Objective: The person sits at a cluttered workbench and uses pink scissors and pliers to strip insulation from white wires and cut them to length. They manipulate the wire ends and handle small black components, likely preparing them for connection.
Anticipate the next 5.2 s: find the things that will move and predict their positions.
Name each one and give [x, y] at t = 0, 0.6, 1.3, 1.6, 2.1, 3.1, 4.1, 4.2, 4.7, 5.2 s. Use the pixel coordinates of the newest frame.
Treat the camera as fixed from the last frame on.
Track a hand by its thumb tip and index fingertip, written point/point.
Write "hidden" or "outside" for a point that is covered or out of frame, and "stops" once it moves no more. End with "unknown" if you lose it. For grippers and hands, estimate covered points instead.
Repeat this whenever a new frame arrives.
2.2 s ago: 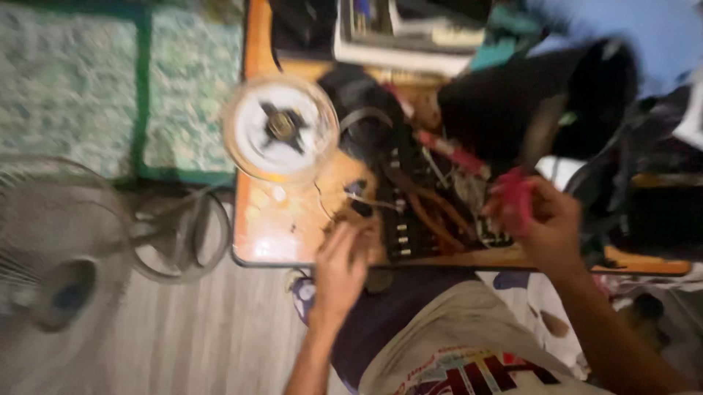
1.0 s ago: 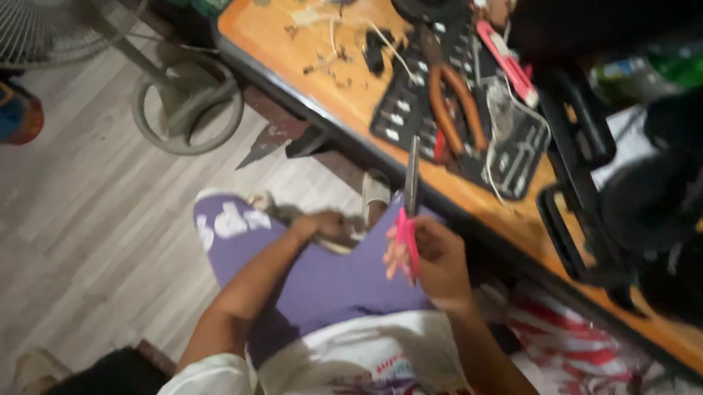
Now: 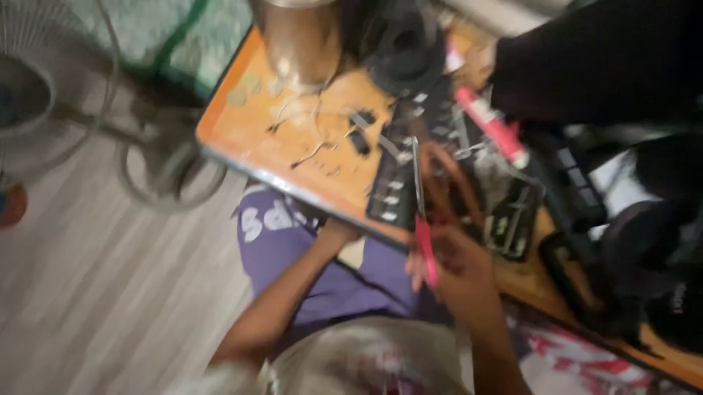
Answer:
pink-handled scissors: [422, 217] [439, 252] [423, 244] [421, 233] [423, 224] [417, 245] [424, 245] [431, 241] [442, 234] [434, 218]
white wire with connectors: [349, 116] [349, 116] [349, 116] [349, 116] [349, 116] [349, 116] [349, 116] [348, 120] [326, 136] [320, 157]
left hand: [356, 233]/[347, 227] [342, 158]/[346, 133] [370, 163]/[378, 154] [337, 171]/[334, 154] [258, 119]/[267, 108] [267, 116]/[272, 112] [402, 169]/[428, 154] [402, 165]/[416, 152] [404, 158]/[408, 147] [411, 168]/[414, 158]
right hand: [415, 265]/[413, 247] [448, 272]/[417, 270] [417, 272]/[410, 261] [413, 263]/[407, 257] [416, 252]/[413, 242] [416, 274]/[413, 255] [421, 268]/[416, 251] [422, 267]/[419, 250] [430, 260]/[433, 248] [423, 244]/[438, 223]

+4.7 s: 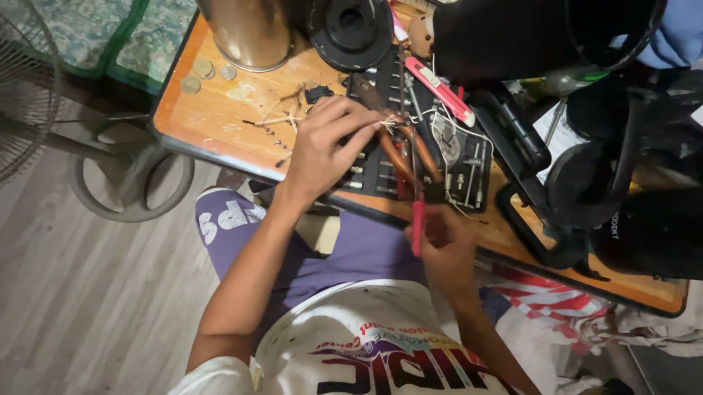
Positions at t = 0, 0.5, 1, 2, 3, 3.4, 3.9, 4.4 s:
pink-handled scissors: [418, 197] [409, 182] [405, 175] [412, 175] [410, 176] [414, 176] [462, 131] [457, 136]
white wire with connectors: [297, 115] [296, 134] [296, 138] [299, 139] [306, 143] [309, 142] [322, 147] [332, 148]
left hand: [373, 128]/[375, 116] [381, 135]/[382, 125] [382, 137]/[385, 128] [386, 144]/[393, 133] [397, 145]/[392, 138] [395, 143]/[397, 121] [399, 162]/[403, 152] [404, 187]/[409, 133]
right hand: [411, 223]/[412, 212] [402, 207]/[413, 186] [385, 199]/[398, 180] [388, 202]/[404, 189] [387, 200]/[403, 188] [394, 200]/[407, 186] [418, 146]/[439, 138] [422, 145]/[440, 136]

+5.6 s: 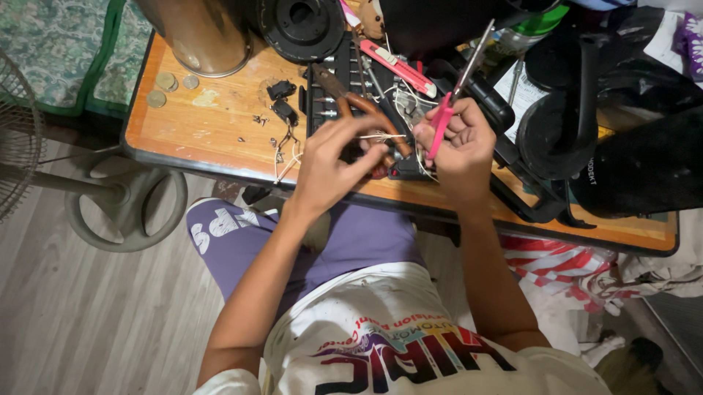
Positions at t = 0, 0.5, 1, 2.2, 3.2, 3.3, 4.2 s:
pink-handled scissors: [450, 101] [444, 105] [450, 106] [399, 168] stops
white wire with connectors: [365, 137] [377, 142] [376, 135] [379, 136] [378, 136] [372, 138] [381, 140]
left hand: [384, 147]/[381, 123] [382, 145]/[381, 135] [375, 136]/[374, 129] [378, 138]/[377, 130] [380, 137]/[380, 129] [381, 139]/[381, 126] [387, 138]/[383, 132]
right hand: [414, 115]/[432, 106] [405, 121]/[425, 109] [415, 123]/[437, 111] [376, 193]/[392, 180] stops

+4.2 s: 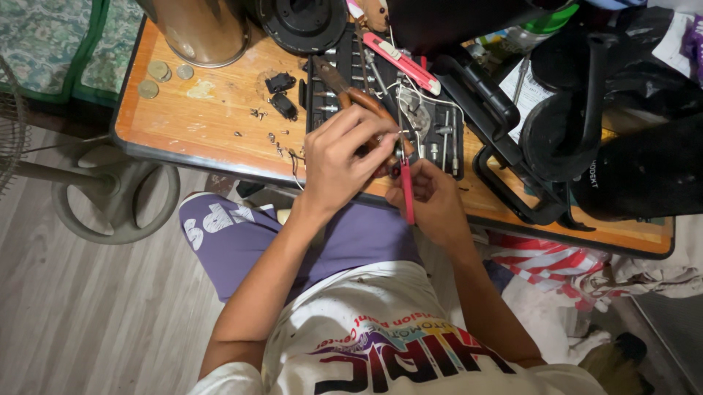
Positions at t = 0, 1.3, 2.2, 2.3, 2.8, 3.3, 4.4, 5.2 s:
pink-handled scissors: [404, 165] [403, 162] [409, 170] [409, 171] [415, 174] [418, 180] [415, 181] [403, 181]
white wire with connectors: [387, 136] [374, 140] [374, 154] [375, 155] [382, 159] [386, 173] [389, 172] [373, 163]
left hand: [392, 134]/[389, 128] [386, 135]/[385, 128] [390, 153]/[386, 142] [392, 154]/[388, 143] [396, 157]/[397, 148] [400, 177]/[398, 160] [397, 170]/[401, 160] [385, 158]/[389, 152]
right hand: [383, 187]/[396, 176] [384, 192]/[402, 177] [394, 179]/[417, 170] [394, 179]/[418, 173] [392, 188]/[421, 178] [420, 188]/[436, 173] [396, 195]/[422, 180] [381, 215]/[380, 201]

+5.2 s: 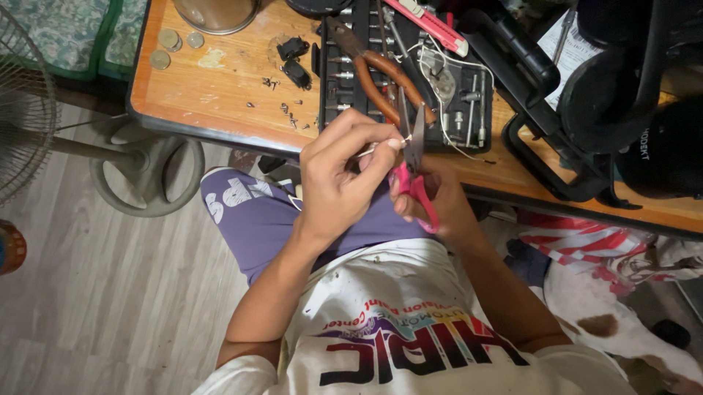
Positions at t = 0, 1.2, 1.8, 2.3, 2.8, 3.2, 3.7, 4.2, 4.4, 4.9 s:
pink-handled scissors: [412, 167] [431, 81] [451, 72] stops
white wire with connectors: [376, 148] [373, 135] [364, 174] [339, 187] [338, 193] [335, 197] [331, 198] [335, 196] [340, 191] [363, 184]
left hand: [390, 143]/[394, 135] [367, 137]/[362, 131] [359, 172]/[358, 162] [350, 181]/[349, 173] [354, 188]/[351, 186] [349, 190]/[346, 185] [348, 193]/[345, 190] [346, 190]/[343, 185] [354, 188]/[351, 164] [374, 183]/[376, 172]
right hand: [387, 204]/[390, 187] [452, 102]/[455, 77] [391, 164]/[399, 152] [386, 172]/[390, 166] [392, 175]/[399, 169] [390, 178]/[392, 169] [387, 174]/[394, 168] [396, 166]/[395, 161] [402, 157]/[401, 140] [415, 156]/[417, 146]

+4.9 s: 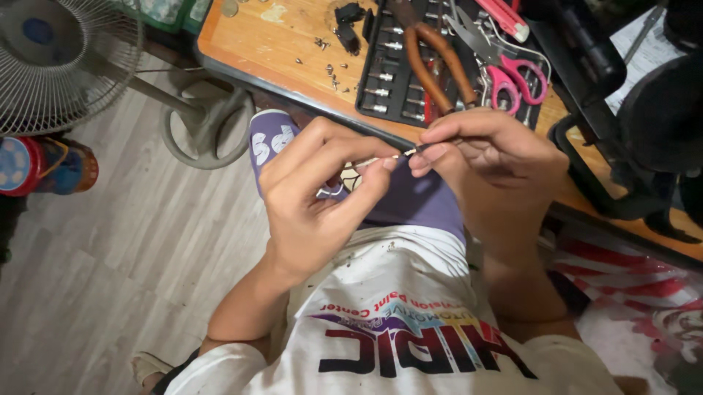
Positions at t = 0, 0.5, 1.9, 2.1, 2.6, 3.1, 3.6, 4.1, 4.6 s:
white wire with connectors: [371, 161] [424, 163] [418, 206] [417, 205] [410, 206] [382, 168] [363, 148] [347, 139] [365, 133]
left hand: [382, 161]/[384, 148] [423, 164]/[424, 156] [430, 206]/[432, 204] [429, 206]/[427, 204] [405, 203]/[400, 198] [382, 167]/[373, 158] [365, 154]/[347, 128] [342, 139]/[333, 129] [347, 135]/[337, 123]
right hand: [434, 139]/[438, 128] [458, 157]/[460, 143] [501, 183]/[508, 178] [502, 182]/[509, 179] [476, 180]/[507, 183] [444, 143]/[471, 139] [407, 131]/[431, 123] [402, 117]/[416, 112] [403, 120]/[420, 114]

